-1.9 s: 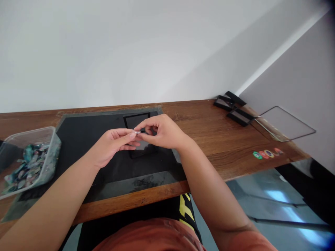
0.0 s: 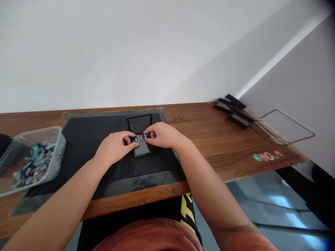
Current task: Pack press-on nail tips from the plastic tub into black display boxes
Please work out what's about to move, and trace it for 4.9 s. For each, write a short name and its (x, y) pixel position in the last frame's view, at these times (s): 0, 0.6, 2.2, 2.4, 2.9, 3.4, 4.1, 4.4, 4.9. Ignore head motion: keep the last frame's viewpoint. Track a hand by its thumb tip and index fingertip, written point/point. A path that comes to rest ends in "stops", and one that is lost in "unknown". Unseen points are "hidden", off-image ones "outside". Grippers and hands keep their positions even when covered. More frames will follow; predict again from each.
blue-teal press-on nail tip: hidden hidden hidden hidden (114, 140) (136, 135) (137, 138) stops
grey-green press-on nail tip: hidden hidden hidden hidden hidden (138, 133) (142, 131) (152, 132) (151, 137)
left hand: (139, 143)/(136, 138) (138, 142)/(135, 140) (37, 149)/(38, 142) (34, 148)/(35, 145) (116, 139)/(119, 136) (133, 135)/(135, 131) (134, 136)/(134, 126) (138, 143)/(135, 137) (137, 142)/(134, 139)
right hand: (148, 141)/(144, 136) (148, 140)/(146, 137) (146, 140)/(148, 135) (146, 140)/(147, 134) (142, 134)/(143, 131) (139, 137)/(142, 137) (142, 136)/(144, 131) (154, 136)/(155, 131) (152, 142)/(152, 136)

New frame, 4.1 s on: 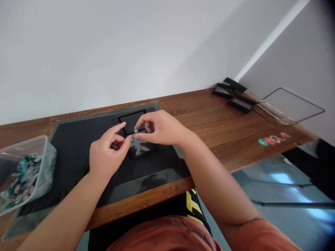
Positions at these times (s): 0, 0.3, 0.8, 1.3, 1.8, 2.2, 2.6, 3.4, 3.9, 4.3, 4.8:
grey-green press-on nail tip: (136, 130) (148, 129) (147, 135) (146, 135) (146, 135) (147, 134) (146, 135) (146, 136) hidden hidden hidden
left hand: (128, 136)/(127, 125) (134, 143)/(131, 137) (133, 142)/(130, 139) (134, 144)/(131, 140) (131, 140)/(129, 135) (130, 140)/(129, 135) (130, 139)/(129, 135) (133, 140)/(130, 137) (135, 142)/(131, 138) (137, 140)/(133, 136) (133, 142)/(130, 138)
right hand: (137, 136)/(138, 130) (150, 133)/(151, 128) (149, 140)/(148, 134) (149, 140)/(148, 134) (149, 139)/(148, 135) (150, 138)/(149, 134) (148, 139)/(148, 134) (149, 141)/(148, 134) (144, 142)/(144, 133) stops

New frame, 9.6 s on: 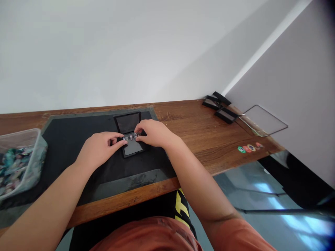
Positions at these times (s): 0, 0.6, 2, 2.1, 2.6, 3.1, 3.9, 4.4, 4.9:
teal press-on nail tip: hidden hidden hidden hidden (79, 133) (125, 132) (122, 134) (129, 133) (144, 135)
left hand: (125, 141)/(122, 139) (125, 141)/(123, 139) (26, 159)/(28, 157) (19, 155)/(20, 154) (75, 136)/(81, 133) (121, 132)/(125, 132) (119, 135)/(121, 134) (124, 136)/(124, 134) (125, 136)/(116, 141)
right hand: (137, 138)/(136, 134) (138, 139)/(134, 132) (135, 137)/(135, 130) (135, 136)/(135, 130) (124, 135)/(124, 131) (126, 134)/(126, 133) (121, 140)/(121, 136) (127, 137)/(128, 134) (146, 139)/(146, 136)

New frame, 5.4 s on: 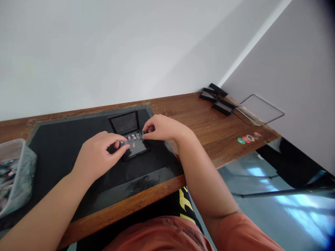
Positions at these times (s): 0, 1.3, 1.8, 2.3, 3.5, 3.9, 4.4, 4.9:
teal press-on nail tip: (143, 133) (137, 134) (137, 136) (130, 144) (127, 147) (125, 145) (125, 144) (127, 142)
left hand: (126, 145)/(125, 142) (137, 148)/(136, 143) (134, 151)/(134, 149) (126, 149)/(122, 144) (129, 154)/(123, 149) (122, 144)/(125, 142) (120, 142)/(125, 143) (121, 142)/(129, 141)
right hand: (145, 138)/(144, 135) (139, 139)/(139, 138) (139, 140)/(139, 138) (133, 151)/(131, 145) (131, 154)/(125, 148) (126, 152)/(128, 151) (124, 153)/(135, 149) (127, 149)/(134, 145)

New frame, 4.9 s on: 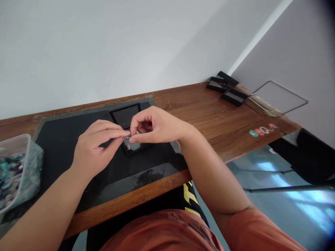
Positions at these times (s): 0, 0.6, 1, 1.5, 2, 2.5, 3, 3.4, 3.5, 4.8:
teal press-on nail tip: (128, 136) (127, 138) (125, 138) (124, 138) (129, 137) (131, 146) (131, 146) (131, 145) (131, 145) (128, 147)
left hand: (122, 136)/(130, 135) (123, 136)/(127, 135) (122, 136)/(124, 135) (124, 138)/(125, 133) (127, 139)/(126, 135) (128, 148)/(125, 147) stops
right hand: (129, 143)/(136, 139) (132, 144)/(134, 138) (129, 144)/(131, 135) (126, 143)/(123, 135) (134, 140)/(128, 135) (138, 146)/(131, 143) (138, 147)/(133, 142) (139, 145)/(136, 144) (137, 146)/(136, 146) (138, 121)/(143, 128)

